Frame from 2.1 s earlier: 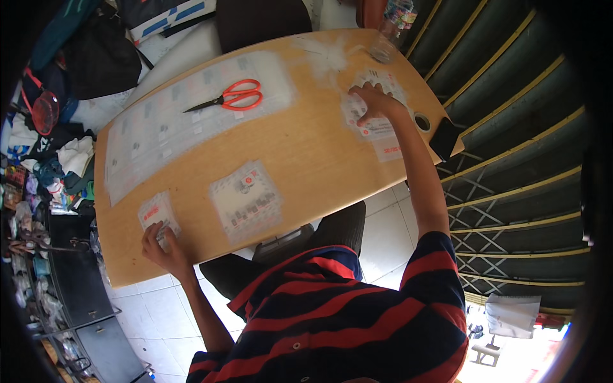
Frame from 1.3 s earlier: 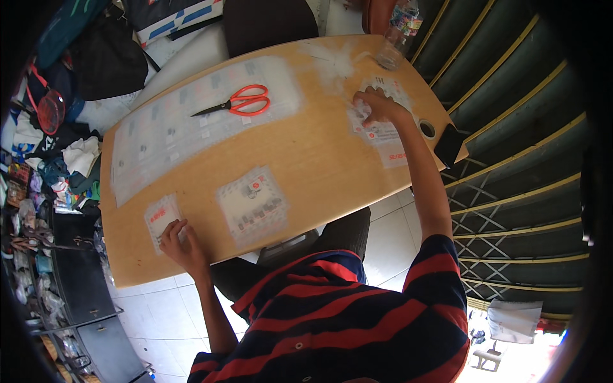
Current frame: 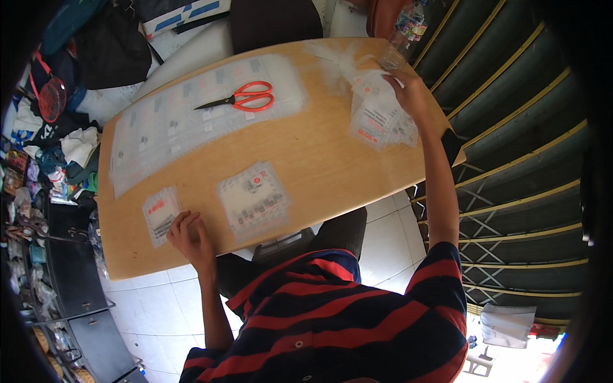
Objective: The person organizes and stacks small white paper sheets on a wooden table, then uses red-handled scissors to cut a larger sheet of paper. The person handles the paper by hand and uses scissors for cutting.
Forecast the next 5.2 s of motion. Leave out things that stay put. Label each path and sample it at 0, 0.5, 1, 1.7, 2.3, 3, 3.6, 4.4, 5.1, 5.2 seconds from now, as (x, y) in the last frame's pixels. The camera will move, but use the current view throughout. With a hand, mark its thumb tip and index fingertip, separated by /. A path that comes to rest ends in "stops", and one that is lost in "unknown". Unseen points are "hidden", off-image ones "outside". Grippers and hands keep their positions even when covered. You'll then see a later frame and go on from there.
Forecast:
small bunch of white sheets with red logo: (381, 96) (321, 131) (258, 203) (252, 199) stops
small white label with red lettering: hidden hidden hidden hidden hidden (374, 113) (165, 218) (163, 214) (163, 214) hidden
small white label with red lettering: hidden hidden hidden hidden hidden hidden hidden (367, 126) (228, 213) (176, 216)
left hand: (199, 222)/(197, 216) (249, 214)/(245, 199) (253, 212)/(246, 210) (239, 205)/(229, 195) (227, 214)/(208, 197) (244, 215)/(230, 198) (159, 224)/(149, 215) (179, 218)/(168, 207) (218, 220)/(208, 206) (173, 218)/(164, 210)
right hand: (386, 77)/(387, 72) (346, 135)/(347, 127) (276, 201)/(275, 193) (271, 189)/(272, 183) (353, 144)/(369, 118) (358, 133)/(364, 125) (308, 184)/(310, 176) (367, 139)/(374, 123) (261, 226)/(258, 206) (274, 216)/(270, 201)

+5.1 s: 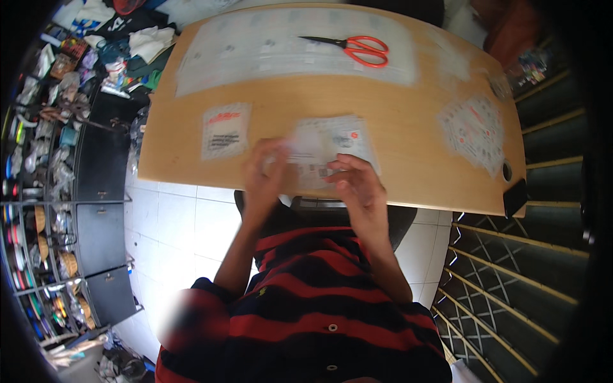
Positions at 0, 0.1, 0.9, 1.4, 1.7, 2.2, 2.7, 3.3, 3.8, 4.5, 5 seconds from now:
small white label with red lettering: (305, 153) (242, 135) (227, 130) (227, 130) (227, 130) (227, 130) (227, 130) (227, 130) hidden hidden hidden
white sheet with red logo: hidden hidden (452, 128) (393, 153) (332, 176) (335, 151) stops
small white label with red lettering: hidden hidden hidden (459, 134) (459, 134) (459, 134) (455, 132) (338, 160) (226, 130) (226, 130) hidden
small white label with red lettering: hidden hidden hidden hidden hidden hidden hidden (469, 133) (458, 141) (381, 188) (218, 126)
left hand: (289, 156)/(283, 137) (237, 136)/(229, 125) (204, 135)/(187, 125) (276, 150)/(283, 136) (314, 166)/(302, 146) (303, 163)/(291, 153) (298, 166)/(291, 155) (321, 163)/(322, 157) (205, 137)/(190, 128) (337, 190)/(345, 191) (194, 138)/(198, 138)
right hand: (336, 182)/(340, 160) (352, 177)/(354, 159) (459, 143)/(464, 122) (414, 163)/(409, 140) (363, 179)/(359, 140) (359, 123)/(364, 103) (434, 134)/(448, 121) (359, 201)/(347, 192) (441, 157)/(461, 143) (399, 212)/(392, 189) (395, 183)/(402, 161)

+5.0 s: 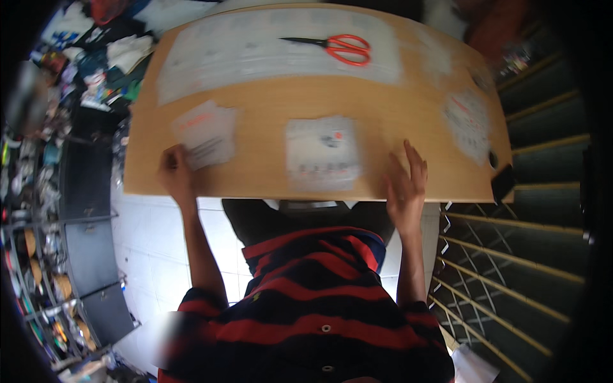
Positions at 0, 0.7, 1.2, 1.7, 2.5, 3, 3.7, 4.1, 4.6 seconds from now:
white sheet with red logo: hidden (459, 130) (446, 136) (313, 152) (319, 151) stops
small white label with red lettering: hidden hidden hidden hidden (458, 128) (315, 157) (203, 137) hidden hidden
left hand: (177, 149)/(181, 149) (176, 146)/(167, 143) (238, 159)/(240, 151) (297, 150)/(288, 138) (296, 156)/(282, 130) (297, 157)/(305, 155) (191, 142)/(164, 141) (223, 134)/(174, 122) (228, 130)/(185, 108)
right hand: (383, 178)/(388, 157) (444, 140)/(454, 132) (438, 145)/(452, 136) (342, 179)/(348, 157) (450, 130)/(459, 125) (336, 179)/(340, 160) outside outside (317, 381)/(264, 381)

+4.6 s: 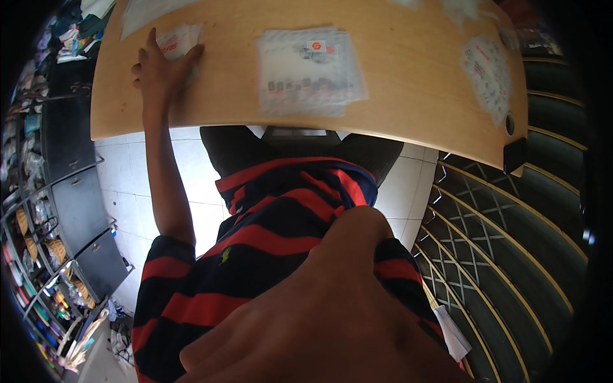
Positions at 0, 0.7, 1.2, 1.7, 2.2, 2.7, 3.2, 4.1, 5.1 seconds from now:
stack of small white labels with red lettering: (180, 52) (194, 73) (205, 75) (195, 74) (181, 50) (186, 48) (193, 50) (166, 61) (161, 61)
left hand: (200, 49)/(151, 32) (207, 73)/(166, 38) (215, 79)/(181, 43) (208, 75)/(170, 49) (184, 50)/(141, 33) (189, 56)/(173, 46) (195, 63)/(187, 56) (158, 65)/(154, 63) (232, 76)/(231, 66)
right hand: outside (226, 166)/(222, 159) (242, 134)/(232, 129) (242, 124)/(233, 111) (207, 47)/(207, 30) (203, 49)/(202, 27) (214, 51)/(213, 37) (276, 22)/(274, 11) (465, 66)/(466, 50)

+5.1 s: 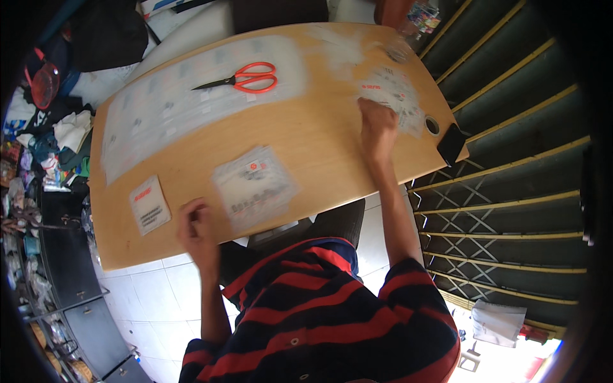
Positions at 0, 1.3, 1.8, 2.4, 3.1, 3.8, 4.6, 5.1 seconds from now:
white sheet with red logo: (377, 107) (249, 184) (251, 183) (251, 183) (251, 183) (251, 183) hidden hidden
small white label with red lettering: hidden (376, 101) (376, 98) (253, 166) (150, 204) stops
white sheet with red logo: hidden hidden hidden hidden (397, 108) (308, 137) (252, 183) (252, 183)
small white label with red lettering: hidden hidden hidden hidden hidden (380, 117) (380, 117) (358, 135)
left hand: (204, 209)/(201, 201) (229, 176)/(219, 161) (219, 186)/(212, 173) (268, 185)/(261, 167) (139, 206)/(118, 201) (265, 194)/(261, 178) (229, 191)/(204, 171) (244, 203)/(235, 187)
right hand: (366, 115)/(360, 102) (299, 167)/(306, 162) (372, 111)/(384, 101) (283, 187)/(288, 159) (382, 123)/(400, 109) (320, 164)/(329, 142) (368, 135)/(381, 120) (350, 147)/(363, 132)

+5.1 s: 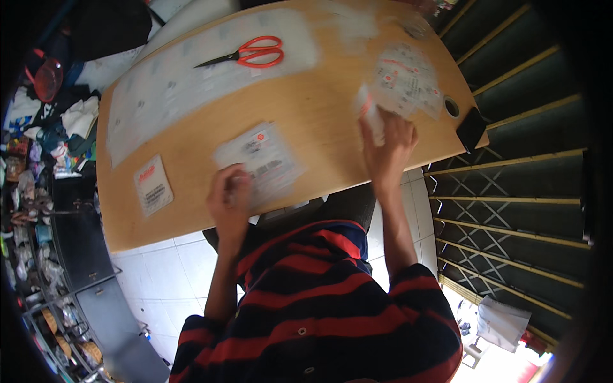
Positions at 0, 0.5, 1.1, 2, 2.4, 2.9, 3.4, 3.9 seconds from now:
small white label with red lettering: (370, 112) (182, 194) (153, 186) stops
white sheet with red logo: hidden hidden (402, 95) (255, 166) (251, 159) (251, 164) hidden hidden
left hand: (247, 183)/(238, 166) (181, 190)/(165, 175) (146, 186)/(127, 167) (255, 173)/(249, 158) (254, 160)/(243, 140) (239, 171)/(213, 152) (247, 181)/(223, 165) (249, 182)/(226, 163)
right hand: (361, 124)/(376, 109) (310, 175)/(315, 146) (390, 109)/(402, 96) (273, 200)/(277, 170) (322, 165)/(332, 144) (283, 167)/(302, 144) (264, 148)/(286, 135) (259, 148)/(279, 141)

